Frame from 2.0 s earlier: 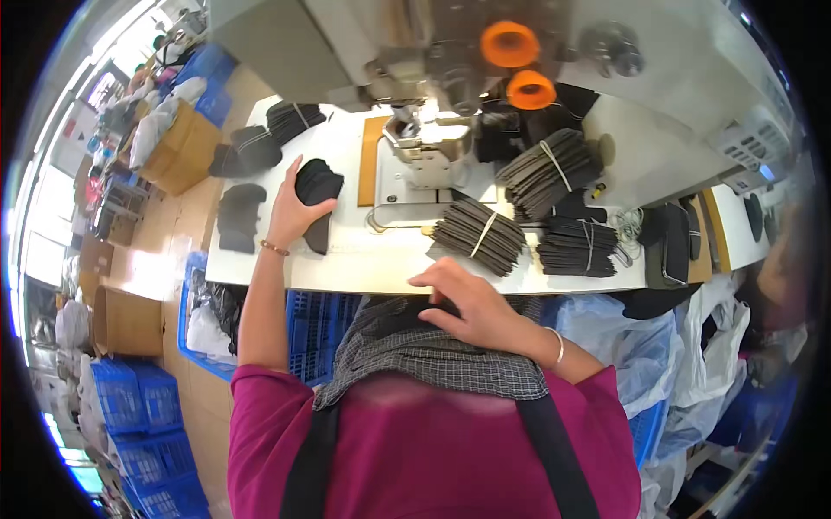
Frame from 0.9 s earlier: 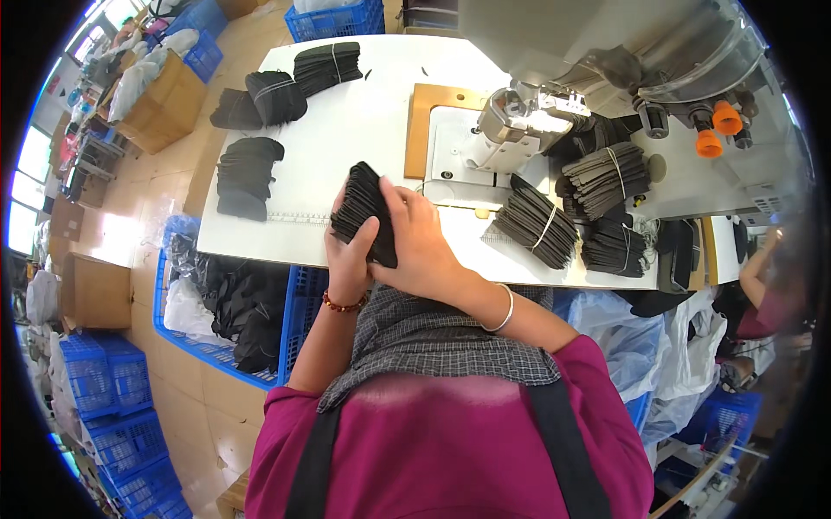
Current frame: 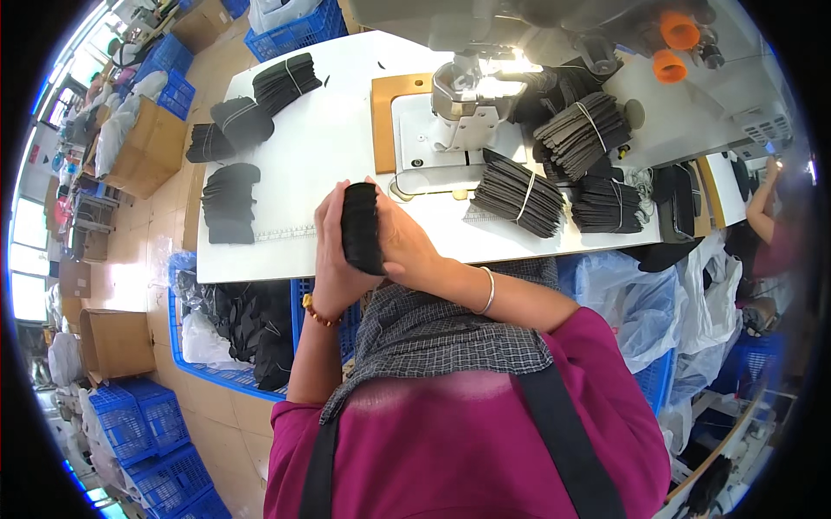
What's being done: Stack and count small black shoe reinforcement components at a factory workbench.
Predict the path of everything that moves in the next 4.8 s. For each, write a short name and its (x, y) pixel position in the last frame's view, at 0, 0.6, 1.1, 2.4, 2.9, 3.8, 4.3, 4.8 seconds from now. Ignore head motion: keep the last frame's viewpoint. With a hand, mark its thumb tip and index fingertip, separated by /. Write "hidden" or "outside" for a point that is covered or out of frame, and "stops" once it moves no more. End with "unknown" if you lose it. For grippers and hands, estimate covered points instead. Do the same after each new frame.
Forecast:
stack of black shoe reinforcement pieces: (362, 228) (364, 277) (366, 275) (365, 267) (368, 266) (374, 264) stops
left hand: (412, 268)/(336, 183) (344, 288)/(366, 242) (336, 283)/(362, 252) unknown
right hand: (360, 250)/(367, 184) (392, 265)/(391, 245) (398, 253)/(385, 235) (407, 250)/(386, 237) (405, 261)/(387, 237) (411, 260)/(398, 240) (407, 266)/(397, 248) (409, 266)/(402, 250)

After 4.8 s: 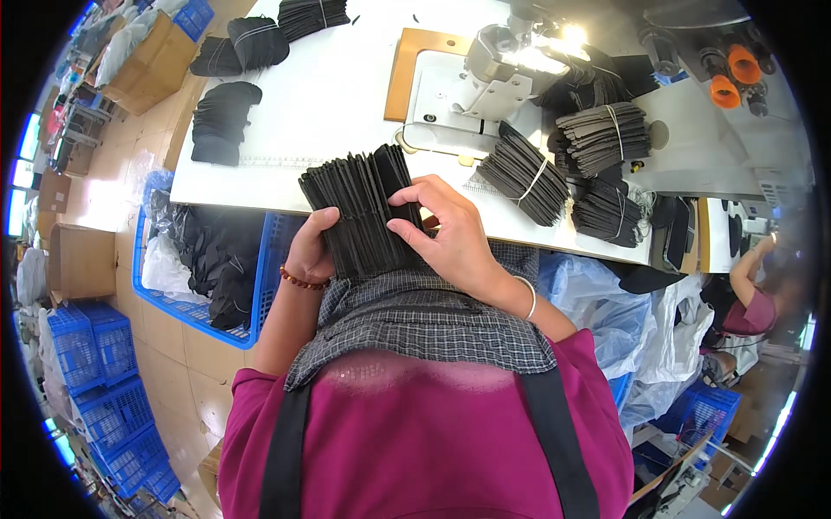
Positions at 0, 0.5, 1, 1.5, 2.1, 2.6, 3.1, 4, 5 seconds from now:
left hand: (328, 209)/(359, 193) (330, 209)/(361, 192) (333, 213)/(365, 196) (336, 211)/(365, 192) (342, 212)/(367, 191) (338, 212)/(369, 193) (339, 211)/(370, 194) stops
right hand: (400, 220)/(397, 201) (404, 219)/(401, 202) (405, 225)/(400, 207) (400, 225)/(402, 205) (405, 223)/(403, 206) (406, 228)/(404, 207) (407, 228)/(407, 214) (410, 234)/(409, 217) (406, 236)/(413, 222)

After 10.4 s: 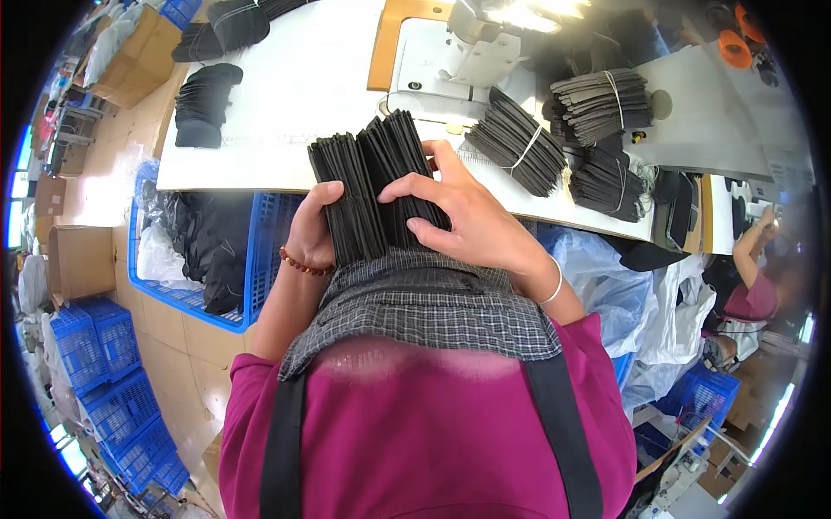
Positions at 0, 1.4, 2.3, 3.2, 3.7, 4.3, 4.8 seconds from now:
stack of black shoe reinforcement pieces: (373, 186) (378, 181) (301, 174) (326, 203) (353, 201) (365, 197) (360, 192)
left hand: (334, 185)/(370, 166) (343, 184)/(381, 167) (255, 169)/(307, 135) (337, 203)/(334, 173) (375, 214)/(369, 172) (374, 203)/(367, 173) (371, 196)/(366, 168)
right hand: (414, 225)/(391, 198) (414, 214)/(397, 190) (359, 118)/(340, 75) (353, 222)/(352, 180) (384, 210)/(383, 194) (414, 189)/(400, 153) (405, 191)/(401, 163)

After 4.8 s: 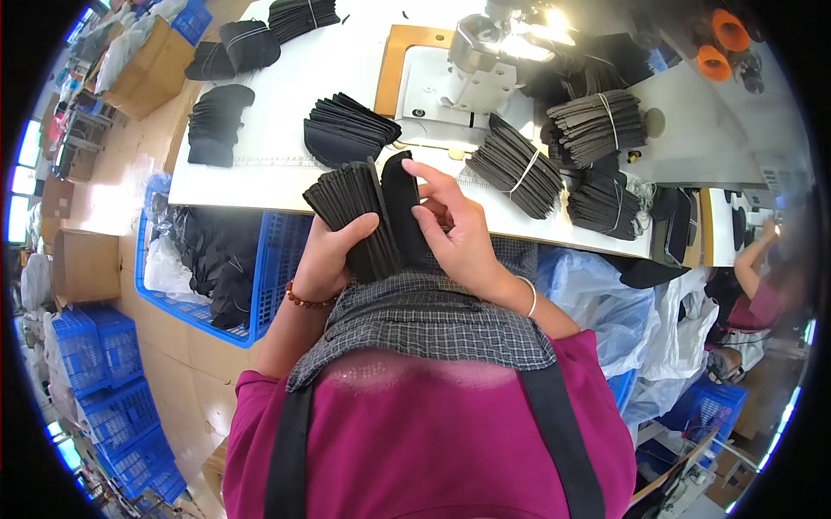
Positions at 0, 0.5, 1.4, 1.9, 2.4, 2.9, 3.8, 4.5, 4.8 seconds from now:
stack of black shoe reinforcement pieces: (366, 214) (372, 212) (375, 209) (376, 207) (376, 204) (377, 204) (380, 200) stops
left hand: (376, 218)/(372, 192) (381, 218)/(378, 193) (381, 214)/(377, 192) (382, 214)/(380, 192) (384, 211)/(383, 189) (384, 212)/(381, 189) (389, 209)/(387, 189) stops
right hand: (408, 214)/(405, 187) (407, 219)/(398, 195) (410, 226)/(400, 202) (399, 235)/(403, 202) (398, 233)/(399, 206) (407, 234)/(402, 204) (401, 238)/(405, 212) (412, 230)/(410, 209) (411, 233)/(409, 215)

